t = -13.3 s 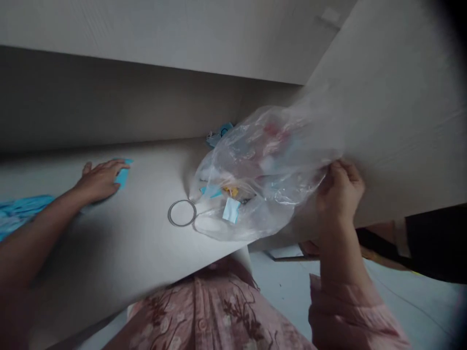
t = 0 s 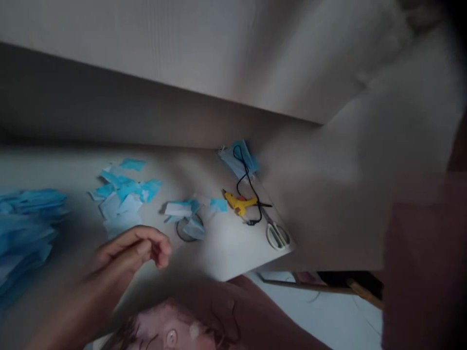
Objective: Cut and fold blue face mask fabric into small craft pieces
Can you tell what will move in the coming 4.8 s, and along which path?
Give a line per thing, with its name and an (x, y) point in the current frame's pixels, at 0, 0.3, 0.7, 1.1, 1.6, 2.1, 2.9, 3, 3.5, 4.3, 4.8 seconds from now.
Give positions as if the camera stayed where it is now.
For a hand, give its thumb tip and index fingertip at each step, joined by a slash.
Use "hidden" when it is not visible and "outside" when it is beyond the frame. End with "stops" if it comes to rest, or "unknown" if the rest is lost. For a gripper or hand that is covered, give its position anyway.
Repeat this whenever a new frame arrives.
metal wire ring: (190, 228) (190, 228) (190, 228) (190, 228) (190, 228) (179, 244) (221, 239) stops
yellow glue gun: (239, 203) (239, 203) (239, 203) (239, 203) (239, 203) (239, 203) (239, 203) (239, 203) (249, 208) (238, 211) (238, 211)
small pile of blue and white mask scraps: (124, 194) (124, 194) (124, 194) (124, 194) (124, 194) (124, 194) (124, 194) (124, 194) (124, 194) (124, 194) (128, 205)
large pile of blue mask pieces: (28, 233) (28, 233) (28, 233) (28, 233) (28, 233) (28, 233) (28, 233) (28, 233) (28, 233) (28, 233) outside
handful of blue and white mask scraps: (186, 216) (186, 216) (186, 216) (197, 219) (162, 218) (181, 200) (177, 203) (177, 203) (177, 203) (177, 203) (149, 229)
left hand: (159, 240)/(164, 250) (140, 253)/(145, 265) (176, 251)/(184, 248) (190, 230)/(196, 218) (169, 213)/(165, 221) (175, 208)/(180, 193) (215, 208)/(219, 201) (236, 214)/(239, 208) (244, 208)/(249, 207) (79, 272)/(94, 235) outside

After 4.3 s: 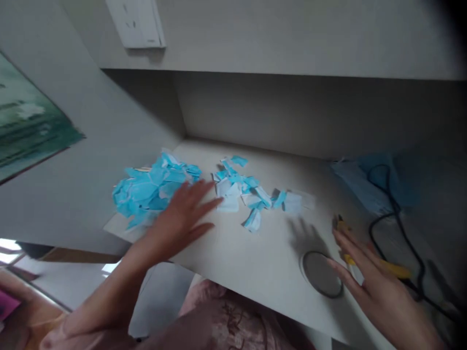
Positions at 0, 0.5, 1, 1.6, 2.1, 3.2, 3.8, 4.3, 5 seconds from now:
bunch of wooden skewers with blue tips: hidden hidden (146, 170) (145, 168) (128, 173) (235, 159) (245, 215) (227, 199) (272, 205)
small pile of blue and white mask scraps: (239, 191) (232, 189) (223, 197) (223, 197) (223, 197) (222, 186) (234, 198) (227, 194) (241, 194)
large pile of blue mask pieces: (152, 189) (157, 191) (160, 194) (160, 201) (162, 198) (143, 195) (162, 195) stops
handful of blue and white mask scraps: (274, 203) (247, 215) hidden hidden hidden hidden hidden hidden hidden
left hand: (208, 220)/(221, 200) (174, 179)/(171, 165) (185, 202)/(189, 198) (186, 204)/(188, 199) (185, 202)/(188, 199) (170, 187)/(173, 180) (229, 199)/(239, 191) (212, 180)/(222, 181) (242, 201)/(243, 173)
right hand: (329, 261)/(330, 229) (242, 198)/(248, 184) (194, 163)/(190, 162) (158, 173)/(158, 171) (141, 177)/(137, 182) (224, 161)/(224, 162) (268, 221)/(256, 198) (235, 206)/(236, 201) (285, 216)/(280, 211)

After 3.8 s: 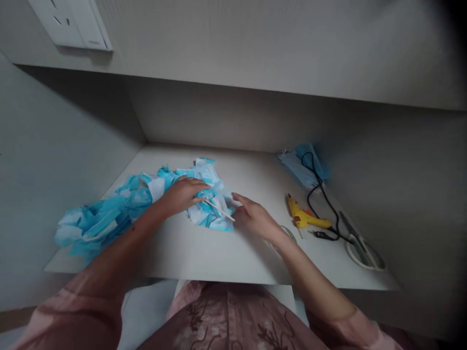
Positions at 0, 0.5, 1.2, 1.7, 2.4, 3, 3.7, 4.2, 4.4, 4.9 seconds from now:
bunch of wooden skewers with blue tips: (220, 210) (202, 199) (242, 196) (238, 199) (252, 192) (257, 191) (261, 185) (261, 181) stops
small pile of blue and white mask scraps: (208, 197) (201, 194) (213, 191) (211, 191) (210, 186) (217, 179) (217, 179) (217, 179) (210, 188) (201, 185)
left hand: (204, 199)/(211, 190) (184, 184)/(194, 183) (215, 197)/(213, 171) (214, 197)/(223, 191) (179, 173)/(185, 175) (219, 174)/(227, 196) (240, 196)/(239, 204) (244, 192)/(238, 193) (241, 180)/(233, 159) (206, 152)/(206, 158)
right hand: (240, 211)/(228, 193) (210, 204)/(211, 199) (253, 203)/(249, 200) (232, 201)/(236, 209) (251, 203)/(250, 208) (256, 205)/(247, 193) (259, 198)/(256, 205) (260, 197)/(259, 209) (262, 195)/(258, 206) (264, 195)/(257, 203)

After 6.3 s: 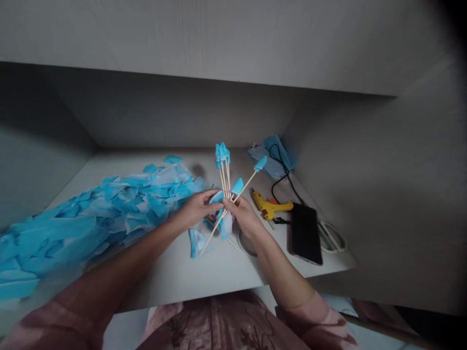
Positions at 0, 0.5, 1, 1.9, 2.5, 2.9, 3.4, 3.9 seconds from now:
bunch of wooden skewers with blue tips: (225, 180) (248, 174) (255, 173) (314, 179) (262, 165) (250, 161) (213, 197) (272, 191)
left hand: (226, 203)/(224, 196) (212, 190)/(212, 192) (239, 202)/(235, 215) (201, 199)/(186, 210) (205, 198)/(210, 190) (198, 216)/(202, 221) (209, 211)/(208, 214) (200, 198)/(205, 200)
right hand: (222, 198)/(221, 201) (239, 184)/(239, 182) (247, 188)/(239, 191) (296, 170)/(287, 176) (255, 173)/(258, 176) (247, 177)/(250, 182) (221, 217)/(228, 222) (278, 212)/(276, 218)

